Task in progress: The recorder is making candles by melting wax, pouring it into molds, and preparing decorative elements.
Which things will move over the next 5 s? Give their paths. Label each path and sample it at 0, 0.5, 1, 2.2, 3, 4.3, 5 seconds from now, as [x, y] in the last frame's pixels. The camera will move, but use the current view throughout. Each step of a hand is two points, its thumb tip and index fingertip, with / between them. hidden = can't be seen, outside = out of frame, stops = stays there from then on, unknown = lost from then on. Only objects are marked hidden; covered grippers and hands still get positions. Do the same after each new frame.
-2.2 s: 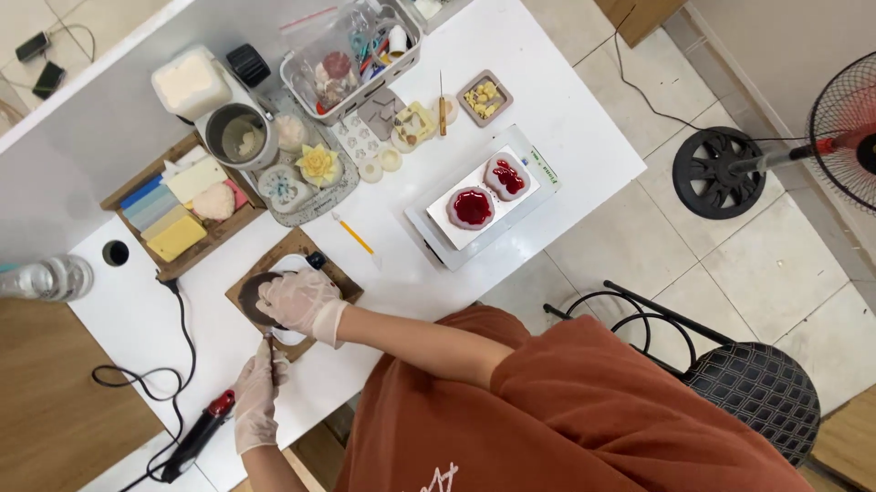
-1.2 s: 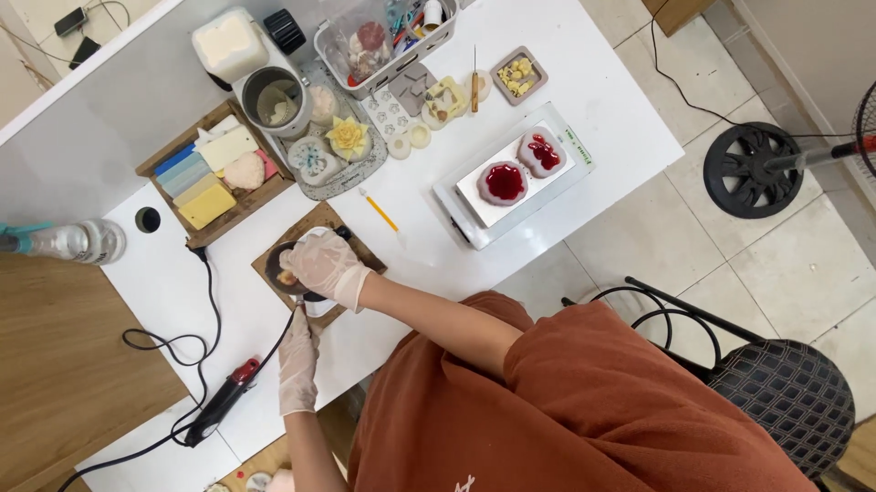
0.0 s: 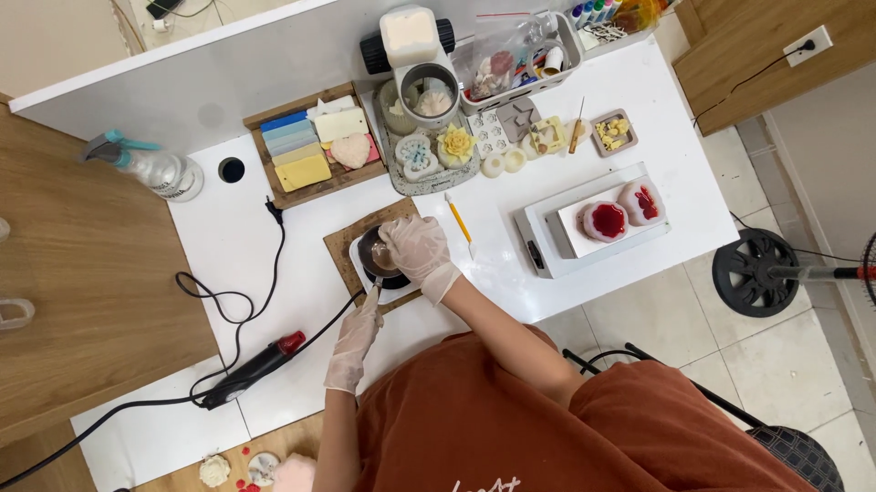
metal spoon: hidden hidden hidden [385, 240] [383, 252] [379, 246] [370, 251]

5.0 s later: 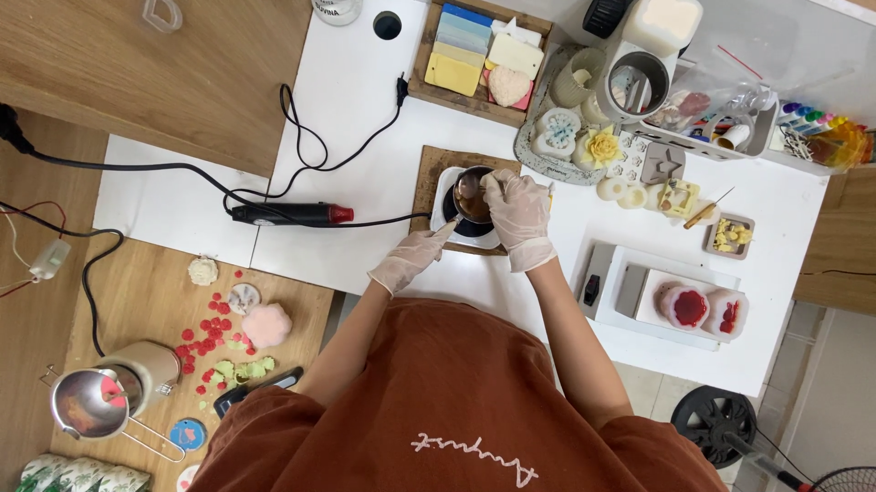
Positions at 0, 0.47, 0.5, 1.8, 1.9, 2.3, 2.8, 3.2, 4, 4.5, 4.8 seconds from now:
metal spoon: [478, 189] [490, 186] [492, 185] [487, 191] [487, 192] [488, 185] [498, 193] [498, 195] [490, 188] stops
right hand: [487, 181]/[490, 182] [504, 179]/[510, 181] [505, 179]/[511, 181] [499, 191]/[511, 199] [499, 190]/[509, 195] [498, 183]/[507, 187] [515, 216]/[509, 199] [514, 221]/[508, 204] [502, 198]/[501, 193] [501, 199]/[499, 195] [505, 193]/[504, 189]

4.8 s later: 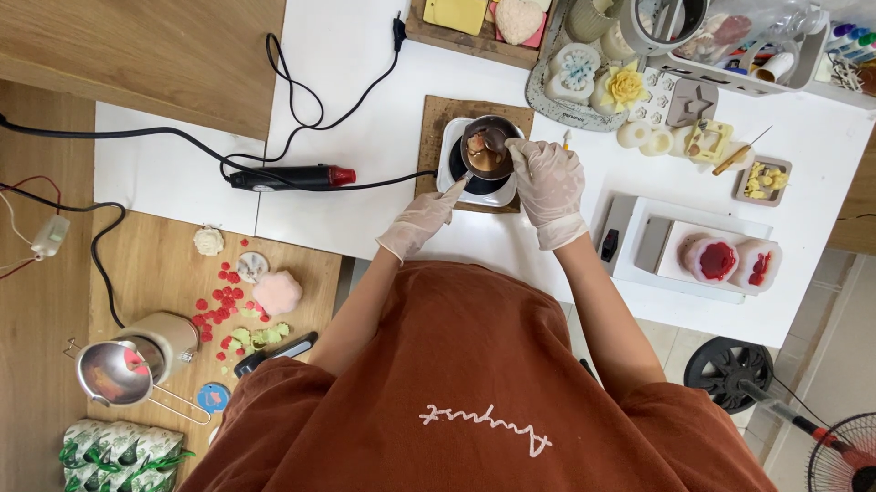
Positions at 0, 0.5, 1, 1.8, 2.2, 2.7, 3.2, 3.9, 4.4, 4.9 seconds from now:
right hand: [515, 151]/[514, 145] [506, 128]/[515, 135] [498, 126]/[508, 135] [510, 148]/[516, 146] [515, 146]/[519, 147] [523, 145]/[516, 147] [524, 146]/[516, 148] [519, 148]/[512, 149] [517, 149]/[512, 152] [518, 137]/[509, 150]

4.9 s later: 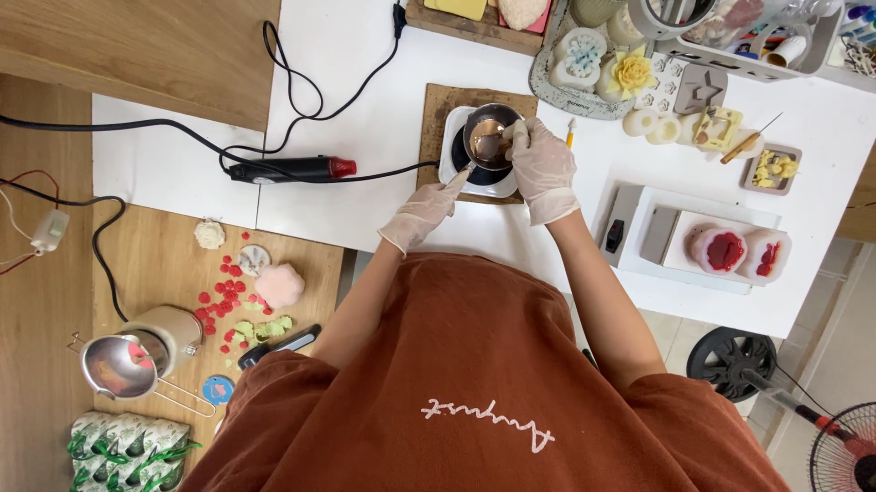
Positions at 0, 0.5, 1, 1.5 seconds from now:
right hand: [519, 124]/[510, 138] [532, 101]/[518, 121] [537, 96]/[526, 116] [524, 111]/[519, 130]

